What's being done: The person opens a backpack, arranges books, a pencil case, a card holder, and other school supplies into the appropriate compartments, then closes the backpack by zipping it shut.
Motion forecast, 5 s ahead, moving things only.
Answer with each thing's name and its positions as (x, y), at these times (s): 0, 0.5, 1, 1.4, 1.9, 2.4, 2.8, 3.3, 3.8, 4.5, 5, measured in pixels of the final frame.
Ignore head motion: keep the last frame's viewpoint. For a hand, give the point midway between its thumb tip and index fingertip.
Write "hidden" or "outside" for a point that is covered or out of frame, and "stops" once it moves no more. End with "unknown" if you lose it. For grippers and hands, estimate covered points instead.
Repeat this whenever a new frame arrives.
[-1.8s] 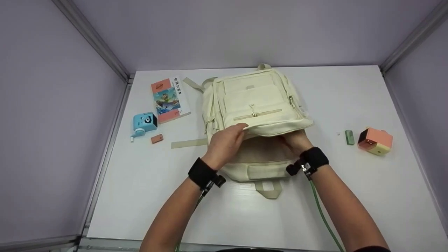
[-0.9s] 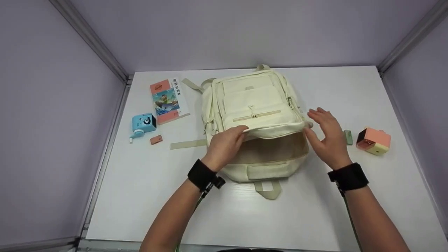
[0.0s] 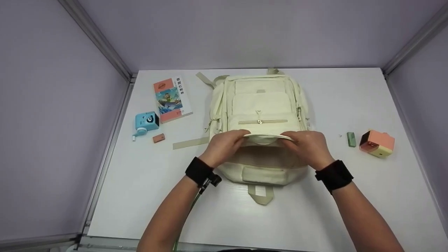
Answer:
pink and white illustrated book: (173, 99) (173, 99) (173, 98) (173, 99) (181, 107) (187, 119) (188, 127) stops
left hand: (249, 136) (225, 118) (193, 115) (191, 117) (196, 128) (199, 143) (199, 152) (190, 146) (189, 141) (188, 141) (179, 138)
right hand: (280, 139) (281, 143) (281, 145) stops

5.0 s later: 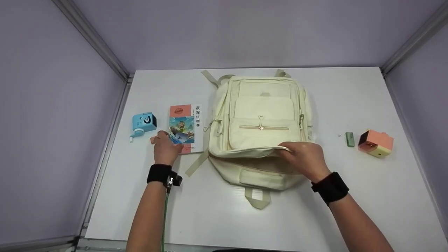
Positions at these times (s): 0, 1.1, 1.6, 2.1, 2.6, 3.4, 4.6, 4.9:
cream backpack: (260, 130) (261, 128) (261, 122) (259, 122) (260, 121) (259, 121) (259, 122) (261, 126)
pink and white illustrated book: (186, 129) (184, 134) (190, 156) (238, 160) (260, 144) (263, 142) (269, 138) (274, 143)
left hand: (176, 139) (172, 142) (175, 161) (221, 160) (249, 141) (246, 146) (263, 143) (271, 163)
right hand: (278, 149) (283, 133) (283, 117) (282, 119) (281, 120) (281, 120) (283, 123) (281, 131)

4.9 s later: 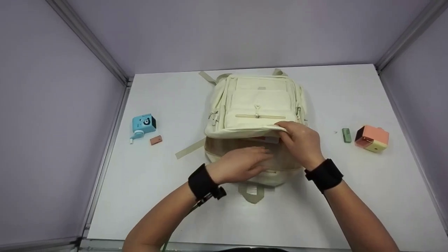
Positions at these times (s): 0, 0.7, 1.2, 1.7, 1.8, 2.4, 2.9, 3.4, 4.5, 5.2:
left hand: (268, 159) (237, 152) (240, 157) (237, 150) (228, 139) (208, 122) (209, 125) (210, 123) (209, 124) (208, 134)
right hand: (277, 128) (274, 151) (270, 162) (269, 163) (268, 163) (265, 153) (234, 133) (226, 133) stops

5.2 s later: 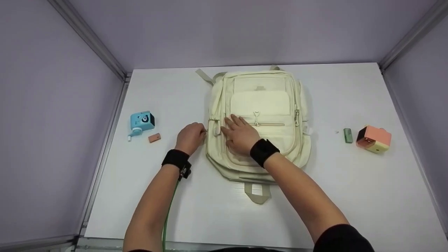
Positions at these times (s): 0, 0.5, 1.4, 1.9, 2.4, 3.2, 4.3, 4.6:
left hand: (207, 132) (206, 140) (206, 141) (206, 150) (206, 154) (208, 156) (224, 166) (223, 166)
right hand: (225, 133) (226, 133) (233, 142) unknown

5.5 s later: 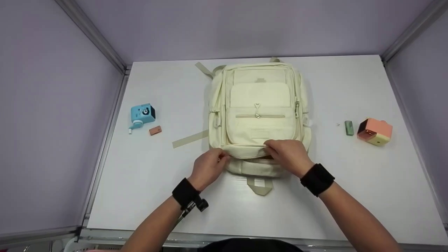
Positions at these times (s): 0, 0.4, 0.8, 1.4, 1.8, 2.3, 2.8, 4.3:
left hand: (230, 157) (243, 157) (251, 159) (249, 160) (246, 164) (246, 164) (254, 166) (276, 160)
right hand: (265, 148) (265, 147) (265, 149) (279, 152) (287, 154) (286, 153) (284, 151) (280, 163)

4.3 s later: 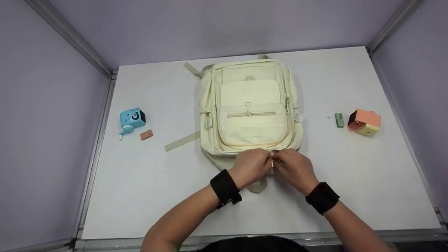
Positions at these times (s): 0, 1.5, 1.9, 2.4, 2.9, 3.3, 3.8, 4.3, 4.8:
left hand: (269, 158) (262, 152) (284, 152) (282, 150) (280, 150) (289, 151) (286, 144) stops
right hand: (273, 160) (292, 155) (290, 156) (297, 153) (304, 143) (303, 143) (305, 137) (303, 120) (300, 113)

